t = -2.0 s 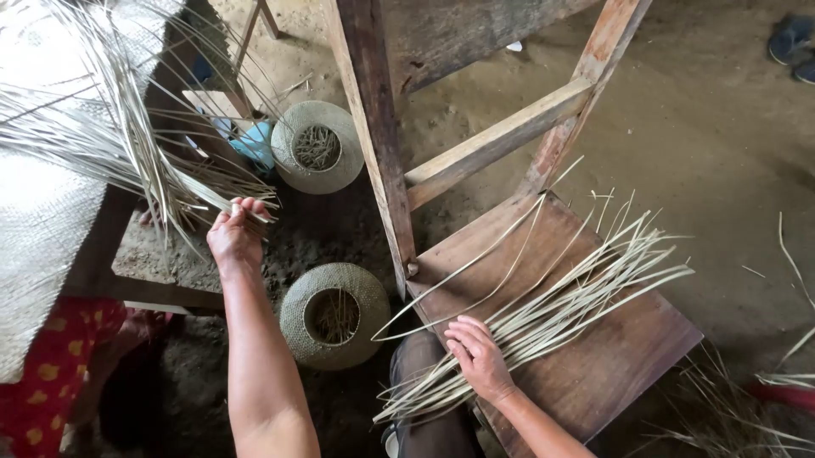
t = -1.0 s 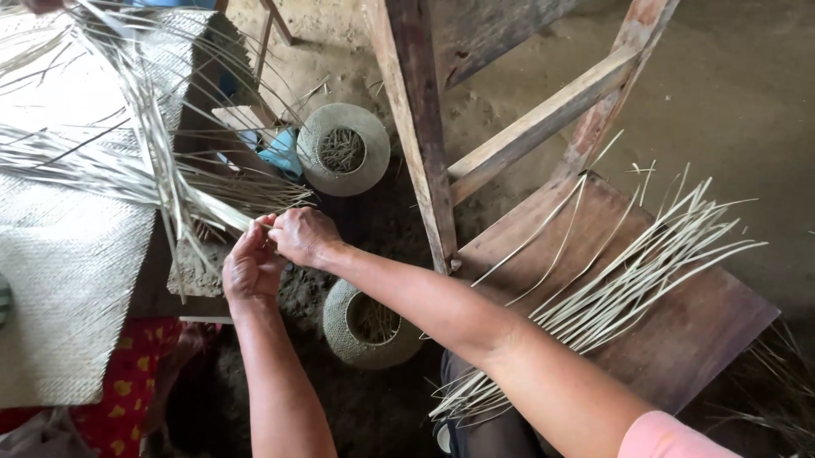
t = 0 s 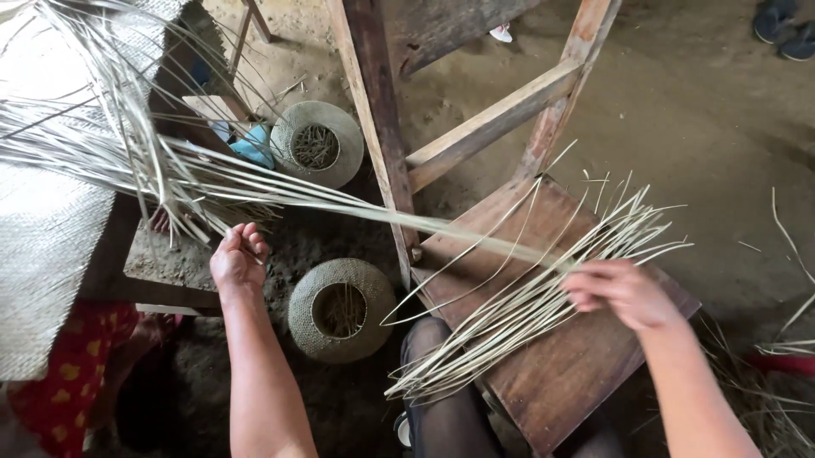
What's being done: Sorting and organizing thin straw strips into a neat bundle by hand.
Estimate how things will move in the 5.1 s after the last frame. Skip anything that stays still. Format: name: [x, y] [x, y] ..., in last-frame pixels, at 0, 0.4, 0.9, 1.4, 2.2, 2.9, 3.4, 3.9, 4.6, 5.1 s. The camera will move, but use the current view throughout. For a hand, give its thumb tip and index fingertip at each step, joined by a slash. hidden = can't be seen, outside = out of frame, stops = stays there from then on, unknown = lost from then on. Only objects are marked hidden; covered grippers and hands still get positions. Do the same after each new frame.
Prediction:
bunch of long straw strips: [344, 206] [365, 237] [370, 229] [365, 235] [364, 236] [504, 237] [672, 383] outside [569, 452] [520, 455]
left hand: [233, 231]/[242, 227] [278, 225]/[285, 228] [339, 249]/[349, 250] [504, 313]/[519, 320] [547, 342]/[564, 344] [526, 420]/[531, 410] [306, 445]/[303, 434] outside/[256, 415] [571, 453]/[569, 446] [525, 457]/outside
right hand: [576, 282]/[565, 288] [572, 315]/[564, 325] [566, 311]/[557, 321] [568, 324]/[561, 335] [568, 361]/[562, 353] [763, 371]/[755, 397] unknown

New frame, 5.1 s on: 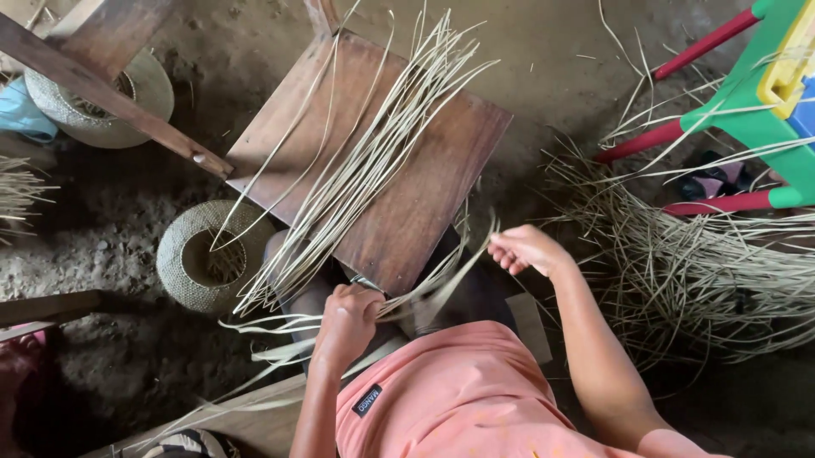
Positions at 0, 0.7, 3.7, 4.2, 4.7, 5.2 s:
bunch of long straw strips: [395, 309] [368, 294] [359, 293] stops
pair of thin straw strips: hidden hidden [432, 216] [430, 218] [449, 212] [399, 149]
left hand: [377, 308]/[381, 308] [363, 305]/[362, 321] unknown
right hand: [491, 236]/[492, 251] [393, 290]/[399, 292] [425, 197]/[422, 221] [424, 199]/[420, 221] [458, 169]/[451, 199] [400, 136]/[390, 149]

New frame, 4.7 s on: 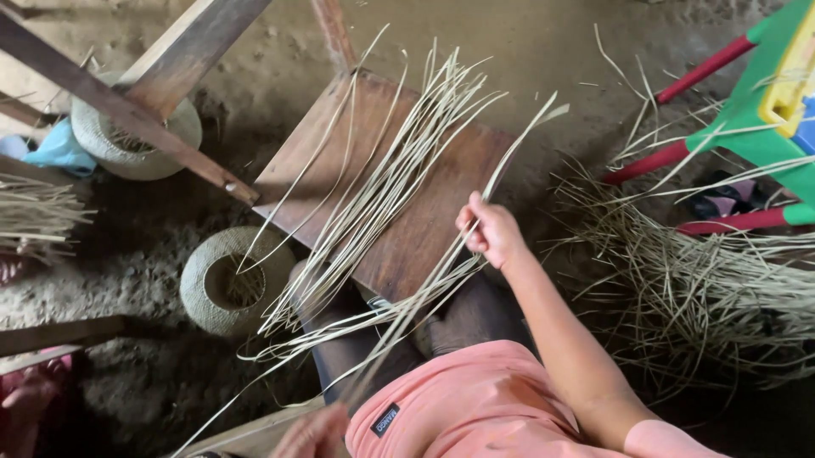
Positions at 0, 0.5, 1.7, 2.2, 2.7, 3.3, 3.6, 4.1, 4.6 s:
pair of thin straw strips: [465, 235] [416, 178] hidden hidden hidden hidden hidden hidden hidden
pair of thin straw strips: hidden hidden hidden [418, 301] [510, 199] [418, 247] [420, 239] [456, 211] [414, 219]
left hand: [328, 423]/[343, 409] [273, 334]/[267, 312] [373, 309]/[380, 299] [428, 353]/[439, 355] [422, 369]/[421, 373] [425, 332]/[428, 326] [420, 328]/[421, 320] [411, 361]/[412, 368] [438, 414]/[434, 417]
right hand: [472, 195]/[466, 223] [417, 166]/[407, 178] [391, 290]/[396, 291] [392, 321]/[396, 346] [490, 182]/[478, 198] [413, 288]/[404, 306] [405, 281]/[405, 296] [447, 207]/[438, 221] [406, 217]/[404, 231]

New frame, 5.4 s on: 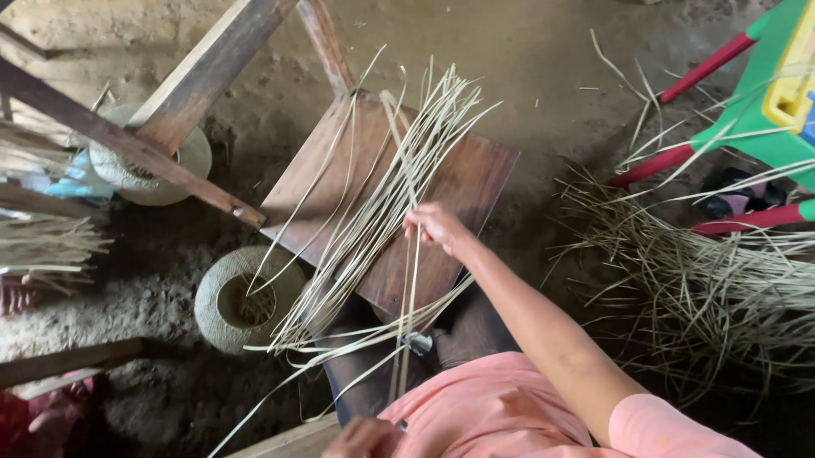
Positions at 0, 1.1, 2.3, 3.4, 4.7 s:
bunch of long straw strips: [382, 331] [413, 319] [389, 326] stops
pair of thin straw strips: hidden hidden [424, 233] [429, 225] [430, 182]
left hand: [406, 449]/[402, 446] [408, 323]/[405, 319] [465, 408]/[471, 409] [517, 416]/[505, 416] [323, 363]/[333, 353]
right hand: [409, 215]/[405, 228] [418, 283]/[416, 287] [418, 228]/[414, 239] [424, 209]/[418, 227] [432, 149]/[423, 162]

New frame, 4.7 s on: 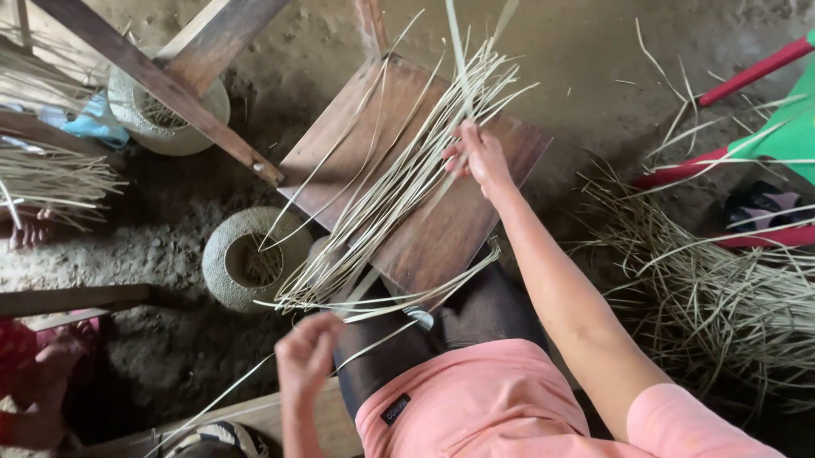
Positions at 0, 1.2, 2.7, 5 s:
left hand: [330, 330]/[341, 322] [409, 329]/[404, 324] [495, 378]/[481, 389] unknown
right hand: [464, 125]/[451, 138] [423, 278]/[423, 284] [418, 210]/[419, 225] [429, 190]/[425, 205]

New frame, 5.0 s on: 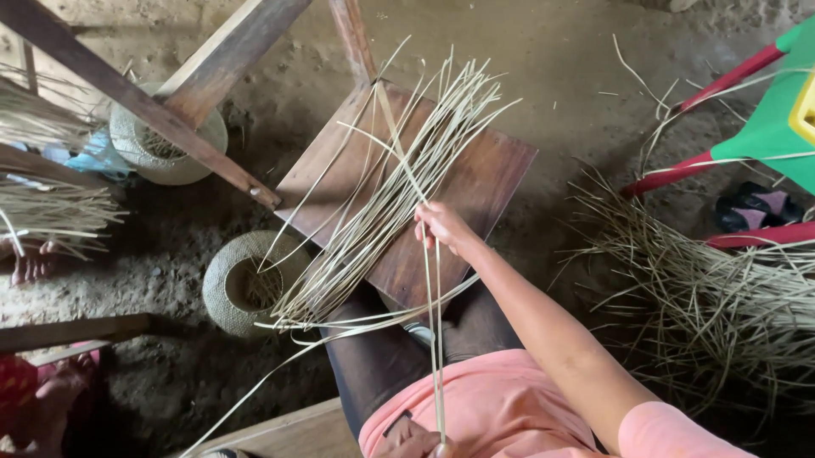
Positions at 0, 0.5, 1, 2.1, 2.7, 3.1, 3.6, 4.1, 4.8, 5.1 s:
bunch of long straw strips: [395, 317] [395, 317] [395, 317] [421, 314] [424, 305] [397, 309] stops
pair of thin straw strips: [428, 223] [448, 189] hidden hidden hidden hidden hidden hidden hidden hidden
pair of thin straw strips: hidden hidden hidden hidden hidden [454, 306] [514, 260] [425, 231] stops
right hand: [419, 205]/[416, 220] [455, 138]/[446, 149] [421, 242]/[411, 244] [435, 308]/[438, 305] [440, 318]/[450, 324] [463, 292]/[451, 326] [477, 321]/[474, 340] [413, 222]/[415, 238] stops

